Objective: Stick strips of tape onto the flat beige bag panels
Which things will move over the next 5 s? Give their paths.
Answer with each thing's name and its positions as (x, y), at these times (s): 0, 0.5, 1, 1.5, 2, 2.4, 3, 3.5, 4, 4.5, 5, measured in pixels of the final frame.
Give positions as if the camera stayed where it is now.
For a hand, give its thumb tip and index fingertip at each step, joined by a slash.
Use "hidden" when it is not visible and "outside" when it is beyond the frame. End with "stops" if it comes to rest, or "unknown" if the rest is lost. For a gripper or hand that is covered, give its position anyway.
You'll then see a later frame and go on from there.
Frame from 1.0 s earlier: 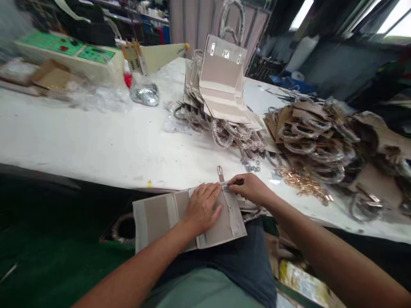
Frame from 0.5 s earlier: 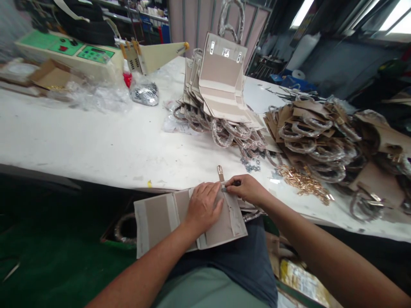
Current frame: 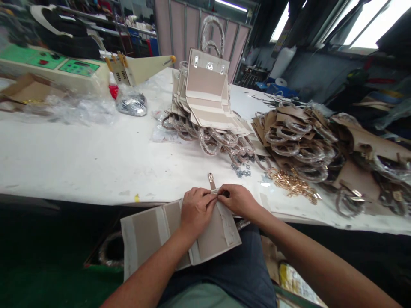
beige and brown bag panel with handles: (182, 235) (181, 232) (183, 231) (184, 233) (183, 231) (183, 230) (188, 234) (187, 232) (185, 234) (184, 233) (192, 237)
tape-wrapped hand tool: hidden hidden (272, 194) hidden hidden hidden (235, 188) (231, 182) (227, 189) (223, 197) (227, 187)
square metal backing plate: hidden (242, 171) (246, 174) (226, 214) (224, 214) (225, 215) (225, 217) (225, 217) (224, 219) (226, 218) (228, 218)
left hand: (215, 199)/(217, 197) (214, 199)/(217, 198) (216, 200)/(217, 198) (218, 200)/(219, 198) (218, 201)/(219, 199) (218, 200)/(219, 199) (217, 199)/(218, 198) (217, 198)/(217, 194) (214, 197)/(209, 198) stops
right hand: (221, 197)/(218, 196) (249, 174)/(245, 171) (249, 177)/(248, 175) (229, 217)/(224, 215) (228, 215)/(223, 213) (228, 217)/(225, 215) (250, 161)/(251, 177) (221, 172)/(228, 187) unknown

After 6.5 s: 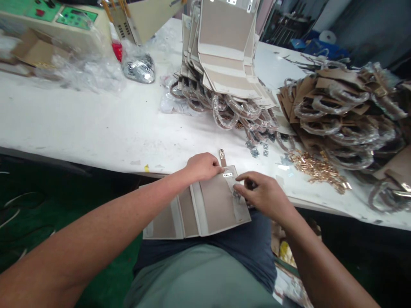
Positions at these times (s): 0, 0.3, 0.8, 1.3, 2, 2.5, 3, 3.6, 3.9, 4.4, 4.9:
beige and brown bag panel with handles: (196, 205) (196, 204) (194, 203) (192, 204) (191, 203) (189, 203) (192, 197) stops
left hand: (224, 169)/(217, 173) (224, 170)/(218, 172) (224, 170)/(218, 172) (224, 170)/(219, 173) (224, 169)/(218, 172) (222, 228)/(230, 205) (219, 221)/(233, 199) (218, 224)/(235, 198) (218, 224)/(234, 198) (220, 226)/(235, 196) (220, 229)/(235, 197)
right hand: (238, 185)/(240, 184) (241, 200)/(240, 195) (238, 199)/(237, 201) (235, 200)/(234, 200) (235, 198)/(232, 190) (234, 198)/(232, 189) (235, 193)/(232, 186) (237, 192)/(231, 185) (237, 193)/(234, 189) (245, 184)/(245, 187) (277, 157)/(274, 173)

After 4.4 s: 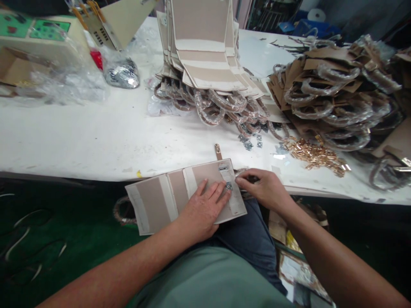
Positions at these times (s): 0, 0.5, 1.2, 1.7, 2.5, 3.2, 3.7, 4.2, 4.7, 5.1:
beige and brown bag panel with handles: (185, 198) (186, 198) (186, 198) (188, 199) (187, 198) (176, 237) (189, 263) (228, 213) (217, 216) (208, 240)
tape-wrapped hand tool: hidden (243, 174) (237, 178) (231, 179) (244, 180) (259, 235) hidden hidden hidden hidden
left hand: (219, 223)/(231, 192) (220, 226)/(231, 193) (219, 225)/(230, 193) (219, 224)/(231, 193) (219, 226)/(230, 195) (148, 272)/(165, 209) (132, 275)/(148, 181) (187, 170)/(191, 153) (157, 160)/(206, 175) (212, 209)/(213, 203)
right hand: (239, 179)/(239, 182) (266, 148)/(266, 164) (227, 163)/(235, 183) (216, 175)/(229, 189) (237, 170)/(245, 187) (250, 207)/(243, 181) (271, 214)/(264, 179) (293, 159)/(275, 181) (261, 169)/(254, 185) (234, 179)/(235, 193)

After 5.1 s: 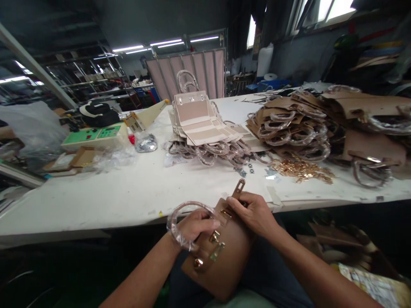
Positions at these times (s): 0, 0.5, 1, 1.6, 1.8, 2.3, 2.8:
beige and brown bag panel with handles: (222, 252) (219, 239) (223, 248) (226, 254) (227, 256) (223, 248) (229, 242)
left hand: (219, 223)/(222, 222) (221, 211)/(222, 213) (224, 228)/(224, 233) (224, 233)/(231, 236) (226, 233)/(229, 238) (228, 226)/(228, 232) (230, 220)/(232, 217)
right hand: (231, 198)/(237, 211) (227, 226)/(217, 222) (227, 215)/(236, 216) (231, 221)/(238, 224) (232, 224)/(241, 230) (234, 214)/(244, 228) (240, 199)/(243, 204)

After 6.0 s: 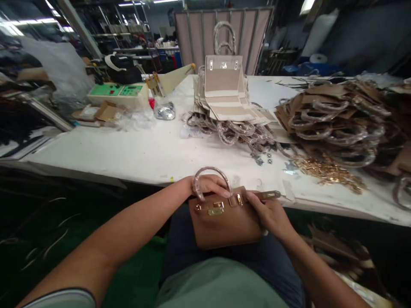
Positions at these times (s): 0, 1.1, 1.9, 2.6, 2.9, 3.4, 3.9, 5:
beige and brown bag panel with handles: (225, 219) (233, 204) (232, 209) (232, 205) (232, 204) (232, 203) (232, 203) (254, 211)
tape-wrapped hand tool: hidden hidden (232, 174) (225, 175) (224, 175) (222, 174) (221, 174) hidden
left hand: (227, 195)/(230, 193) (215, 184)/(219, 185) (221, 192)/(220, 194) (223, 191)/(222, 193) (222, 190)/(222, 193) (223, 190)/(221, 192) (223, 190)/(222, 192) (268, 252)/(259, 191)
right hand: (247, 193)/(240, 199) (259, 185)/(257, 195) (238, 139)/(238, 152) (215, 147)/(221, 158) (215, 148)/(221, 158) (213, 149)/(219, 159) (211, 150)/(218, 160) (249, 213)/(254, 184)

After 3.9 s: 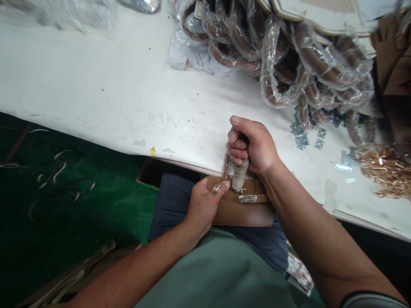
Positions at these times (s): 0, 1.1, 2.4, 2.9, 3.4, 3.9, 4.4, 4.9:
beige and brown bag panel with handles: (241, 204) hidden (298, 230) (304, 228) (305, 229) (311, 226) (316, 233) (308, 233)
tape-wrapped hand tool: (240, 170) hidden hidden (328, 207) (310, 211) (285, 199) (285, 202) (285, 206)
narrow metal backing plate: hidden hidden (235, 220) (239, 215) (245, 213) (248, 213) (249, 218) (247, 211)
square metal backing plate: hidden hidden (250, 198) (250, 193) (256, 190) (256, 189) (258, 197) (257, 190)
right hand: (232, 114)/(238, 137) outside (284, 179)/(270, 171) (394, 182)/(357, 185) (406, 208)/(361, 229) (351, 192)/(330, 217) (268, 170)/(273, 202) (343, 204)/(322, 230)

